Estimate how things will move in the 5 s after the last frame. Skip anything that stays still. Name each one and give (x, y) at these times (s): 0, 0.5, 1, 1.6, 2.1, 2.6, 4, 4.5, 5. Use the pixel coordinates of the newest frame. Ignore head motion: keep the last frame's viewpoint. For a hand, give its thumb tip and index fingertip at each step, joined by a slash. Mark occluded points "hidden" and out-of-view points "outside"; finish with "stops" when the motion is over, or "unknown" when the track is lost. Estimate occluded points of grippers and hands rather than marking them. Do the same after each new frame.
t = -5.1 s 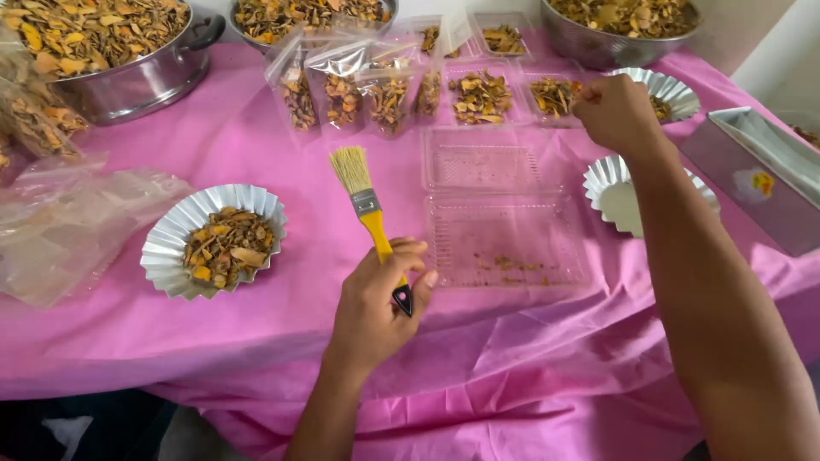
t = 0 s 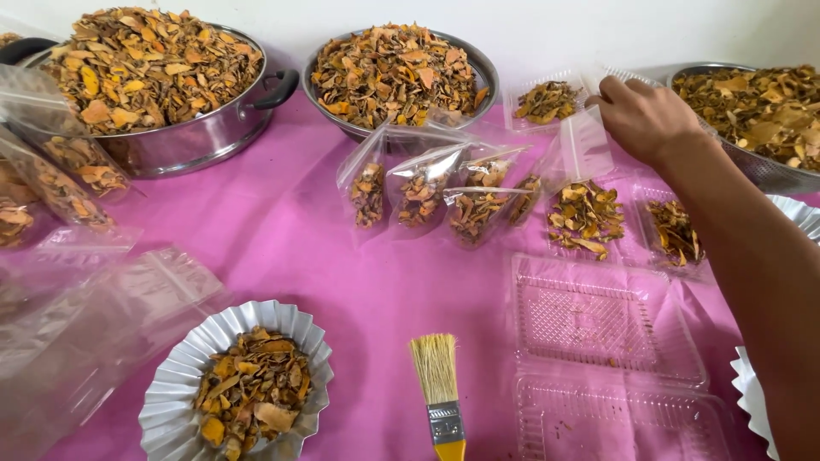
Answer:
yellow-handled paintbrush: hidden hidden (440, 440) (375, 427) (373, 422) (350, 355) (508, 234) (517, 246) (492, 273)
clear clamshell container of dried slices: (592, 100) (620, 73) (735, 75) (790, 161) (650, 281) (616, 398) (592, 382) (610, 399) (616, 400)
right hand: (610, 119)/(592, 100) (641, 109)/(619, 80) (778, 83)/(774, 84) outside (746, 342)/(730, 376) outside (711, 424)/(702, 432) (728, 452)/(721, 437) (718, 419)/(737, 415)

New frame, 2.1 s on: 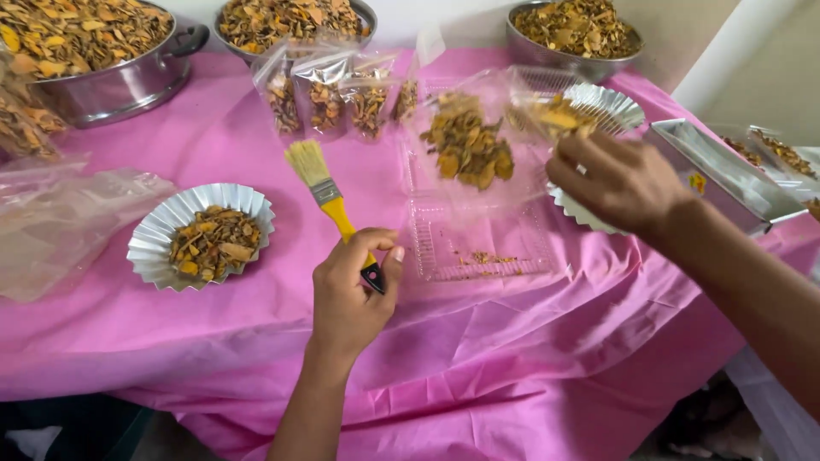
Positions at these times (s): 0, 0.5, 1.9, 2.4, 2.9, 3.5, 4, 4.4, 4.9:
yellow-handled paintbrush: (333, 209) (312, 161) (418, 108) (424, 112) (411, 139) (413, 131) (414, 114) (430, 136) (451, 163)
clear clamshell container of dried slices: (512, 125) (506, 218) (494, 217) (505, 223) (511, 227) (504, 219) (503, 215) (501, 215) (500, 222)
left hand: (394, 249)/(394, 244) (395, 202)/(382, 199) (460, 149)/(454, 143) (466, 161)/(458, 162) (458, 183)/(450, 186) (455, 176)/(448, 178) (452, 168)/(445, 166) (462, 201)/(454, 196) (436, 217)/(451, 214)
right hand: (564, 144)/(556, 163) (564, 232)/(562, 254) (567, 223)/(556, 220) (575, 233)/(569, 223) (570, 217)/(580, 212) (598, 221)/(574, 198) (605, 311)/(609, 282) (573, 321)/(582, 272) (573, 318)/(570, 301)

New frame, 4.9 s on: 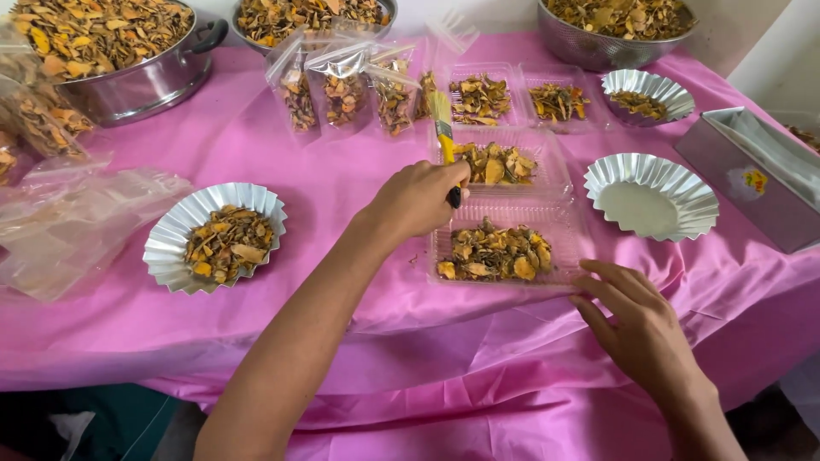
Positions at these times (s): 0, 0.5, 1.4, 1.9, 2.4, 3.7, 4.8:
yellow-handled paintbrush: (446, 145) (412, 148) (404, 215) (407, 218) (408, 219) (461, 252) (458, 249)
clear clamshell container of dried slices: (500, 205) (484, 209) stops
orange dried turmeric slice: (523, 268) (523, 268) (512, 264) (515, 255) (526, 240) (521, 219) (523, 226)
left hand: (433, 202)/(449, 199) (448, 211)/(442, 209) (401, 270)/(409, 230) (411, 273)/(417, 237) (412, 281)/(411, 230) (450, 271)/(461, 260) (438, 273)/(451, 260)
right hand: (579, 302)/(576, 285) (573, 310)/(579, 285) (516, 261)/(522, 262) (526, 248)/(513, 240) (542, 242)/(528, 230) (524, 221)/(528, 207) (526, 234)/(527, 224)

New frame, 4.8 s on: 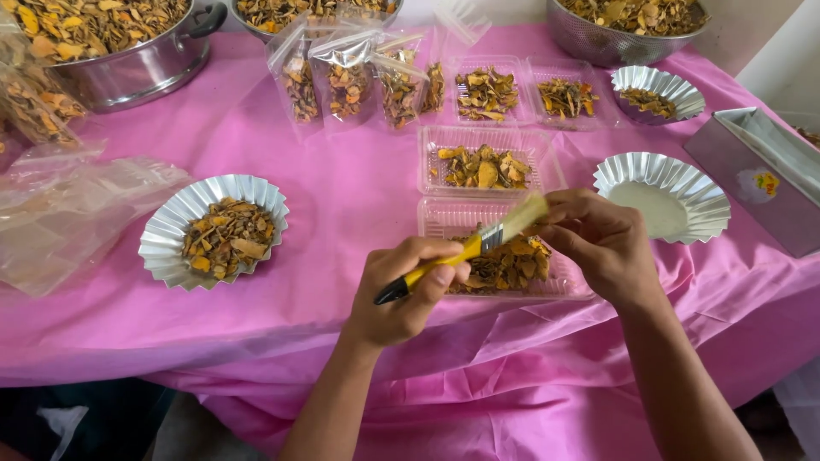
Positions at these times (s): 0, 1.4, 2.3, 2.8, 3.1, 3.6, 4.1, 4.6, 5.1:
yellow-handled paintbrush: (469, 247) (458, 263) (461, 242) (434, 250) (432, 250) (450, 251) (435, 246) (438, 246) (445, 248)
orange dried turmeric slice: (536, 224) (523, 222) (527, 223) (637, 210) (633, 210) (625, 210) (616, 210) stops
left hand: (448, 271)/(461, 259) (445, 274)/(456, 267) (447, 267)/(457, 259) (413, 260)/(421, 255) (412, 261)/(419, 254) (430, 267)/(439, 259) (416, 248)/(427, 250) (417, 247)/(429, 251) (424, 244)/(433, 252)
right hand: (536, 232)/(537, 222) (537, 228)/(538, 211) (534, 233)/(540, 212) (652, 197)/(653, 178) (556, 249)/(543, 234) (534, 234)/(525, 232) (540, 241)/(528, 241) (563, 235)/(532, 242) (559, 233)/(536, 246)

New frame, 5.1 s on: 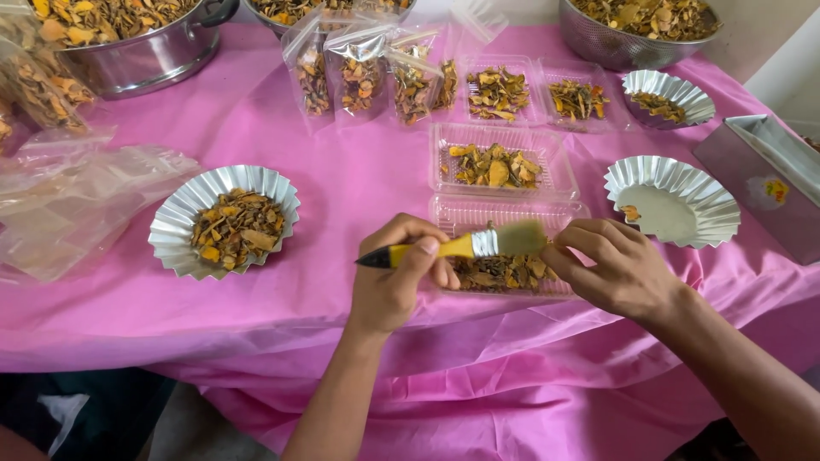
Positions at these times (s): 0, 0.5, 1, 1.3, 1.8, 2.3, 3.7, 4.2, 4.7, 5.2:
yellow-handled paintbrush: (460, 246) (463, 252) (458, 245) (478, 254) (469, 263) (468, 258) (455, 253) (458, 259) (461, 263) (476, 268)
brown dried turmeric slice: hidden (544, 248) (544, 222) (550, 223) (541, 228) (542, 232) (646, 218) stops
small dried turmeric slice: hidden hidden hidden hidden hidden hidden hidden (556, 264) (562, 259) (555, 230)
left hand: (439, 241)/(447, 250) (442, 250)/(451, 252) (440, 256)/(447, 250) (460, 269)/(463, 261) (450, 268)/(454, 270) (451, 264)/(455, 268) (437, 263)/(440, 264) (441, 267)/(444, 268) (443, 271)/(447, 271) (462, 273)/(464, 281)
right hand: (570, 234)/(548, 246) (564, 251)/(544, 252) (553, 226)/(556, 212) (562, 228)/(550, 219) (552, 241)/(551, 213) (559, 242)/(554, 217) (561, 263)/(561, 254) (558, 266)/(552, 246) (568, 263)/(579, 266) (563, 236)/(562, 223)

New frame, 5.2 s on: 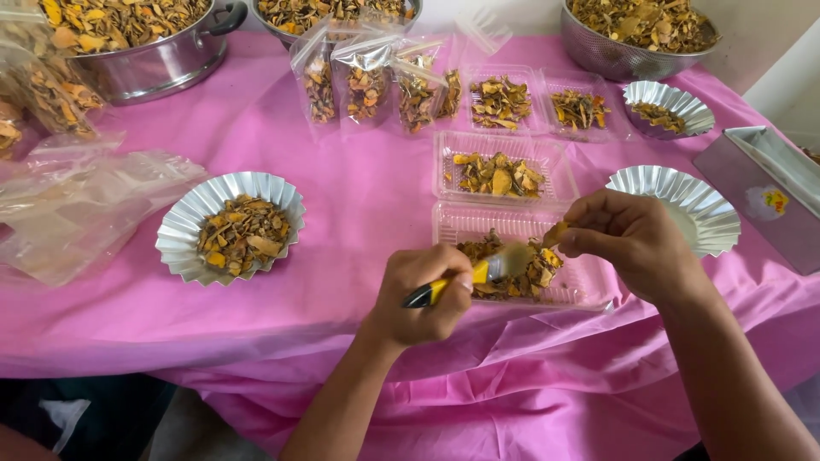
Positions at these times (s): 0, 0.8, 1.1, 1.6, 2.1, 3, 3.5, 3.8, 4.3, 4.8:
yellow-handled paintbrush: (478, 271) (477, 268) (469, 262) (487, 261) (479, 260) (484, 255) (489, 256) (496, 269) (495, 264) (477, 253)
small dried turmeric slice: (555, 234) (545, 228) (545, 234) (558, 232) (561, 236) (559, 229) (559, 218) (564, 216) (559, 213) hidden
left hand: (464, 276)/(466, 284) (459, 274)/(464, 280) (449, 272)/(456, 270) (472, 278)/(476, 275) (461, 268)/(466, 268) (466, 268)/(472, 265) (474, 278)/(480, 275) (487, 292)/(489, 290) (484, 286)/(483, 283) (463, 272)/(466, 264)
right hand: (563, 240)/(562, 227) (551, 246)/(546, 208) (543, 248)/(542, 216) (546, 248)/(560, 207) (550, 244)/(561, 237) (555, 246)/(560, 218) (552, 231)/(570, 212) (553, 223)/(565, 216) (558, 220)/(567, 210) (663, 215)/(688, 199)

